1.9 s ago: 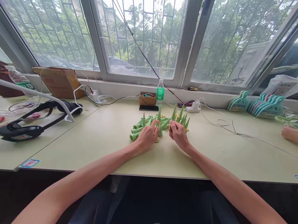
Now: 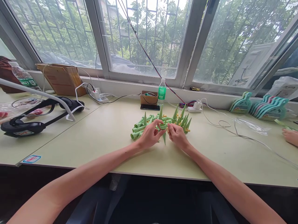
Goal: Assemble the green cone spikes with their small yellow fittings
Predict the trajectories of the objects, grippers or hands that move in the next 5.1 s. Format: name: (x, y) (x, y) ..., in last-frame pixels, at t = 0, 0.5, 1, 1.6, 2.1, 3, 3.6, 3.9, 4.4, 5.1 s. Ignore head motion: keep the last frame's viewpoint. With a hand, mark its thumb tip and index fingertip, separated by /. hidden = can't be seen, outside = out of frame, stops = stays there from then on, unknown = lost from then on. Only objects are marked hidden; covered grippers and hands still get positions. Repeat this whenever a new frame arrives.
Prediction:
left hand: (165, 130)/(163, 126) (165, 130)/(163, 124) (165, 131)/(164, 125) (163, 131)/(166, 127) (162, 131)/(167, 128) (163, 124)/(157, 135) (166, 126)/(163, 141) (167, 127)/(162, 141) (167, 130)/(162, 140) (167, 133)/(163, 133)

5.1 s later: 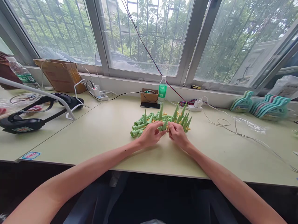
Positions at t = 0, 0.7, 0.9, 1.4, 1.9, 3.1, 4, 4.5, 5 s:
green cone spike with yellow fitting: (164, 126) (162, 127) (161, 127) (164, 124) (165, 128) (167, 131) (167, 129) (166, 126) (167, 126)
left hand: (167, 131)/(163, 132) (162, 128)/(167, 127) (160, 128)/(166, 126) (161, 125)/(159, 119) (164, 123)/(160, 133) (168, 128)/(161, 134) (168, 133)/(164, 134) (166, 132)/(163, 134) (165, 131)/(161, 133)

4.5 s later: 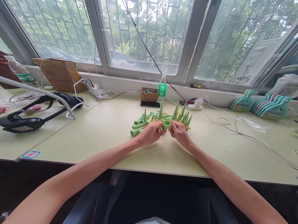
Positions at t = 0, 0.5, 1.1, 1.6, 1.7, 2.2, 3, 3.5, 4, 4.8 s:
left hand: (166, 131)/(162, 133) (165, 130)/(161, 132) (165, 129)/(161, 128) (161, 121)/(159, 138) (160, 120)/(160, 139) (164, 123)/(164, 138) (168, 127)/(160, 139) (169, 130)/(160, 137) (169, 133)/(162, 134) (166, 136)/(167, 131)

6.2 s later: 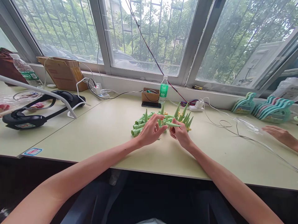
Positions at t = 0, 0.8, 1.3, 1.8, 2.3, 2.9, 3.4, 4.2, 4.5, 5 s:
green cone spike with yellow fitting: (169, 124) (168, 130) (168, 132) (166, 133) (164, 130) (165, 129) (165, 130) (166, 131) (165, 129) (165, 128)
left hand: (166, 126)/(164, 121) (167, 125)/(160, 140) (169, 130)/(162, 140) (169, 134)/(157, 137) (166, 134)/(158, 136) (166, 135)/(162, 136) (165, 135)/(163, 136) (162, 135)/(164, 133) (161, 132)/(163, 128) (163, 129)/(158, 132)
right hand: (172, 118)/(174, 131) (169, 122)/(172, 134) stops

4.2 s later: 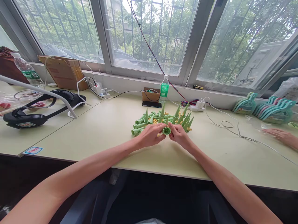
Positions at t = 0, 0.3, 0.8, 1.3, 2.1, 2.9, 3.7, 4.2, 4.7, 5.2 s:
green cone spike with yellow fitting: (167, 131) (166, 129) (165, 127) (166, 126) (167, 125) (169, 126) (170, 124) (168, 126) (170, 128) (171, 130)
left hand: (162, 135)/(165, 133) (162, 132)/(164, 127) (163, 129)/(158, 132) (166, 123)/(158, 132) (169, 132)/(165, 129) (167, 132)/(169, 124) (164, 122)/(161, 126) (166, 123)/(162, 138) (168, 125)/(164, 137) (168, 126)/(165, 135)
right hand: (168, 123)/(174, 135) (169, 123)/(173, 134) (170, 122)/(173, 133) (170, 123)/(173, 133) (170, 123)/(174, 133) (172, 120)/(176, 133) (175, 119)/(173, 130) (171, 122)/(173, 133) stops

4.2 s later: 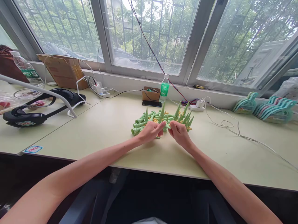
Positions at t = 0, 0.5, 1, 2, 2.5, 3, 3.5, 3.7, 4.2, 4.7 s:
left hand: (166, 122)/(162, 137) (167, 124)/(164, 136) (168, 125)/(164, 135) (170, 131)/(164, 131) (168, 131)/(166, 129) (167, 131)/(171, 125) (166, 131)/(171, 124) (165, 131)/(172, 124) (163, 129)/(171, 125) (163, 128)/(168, 123)

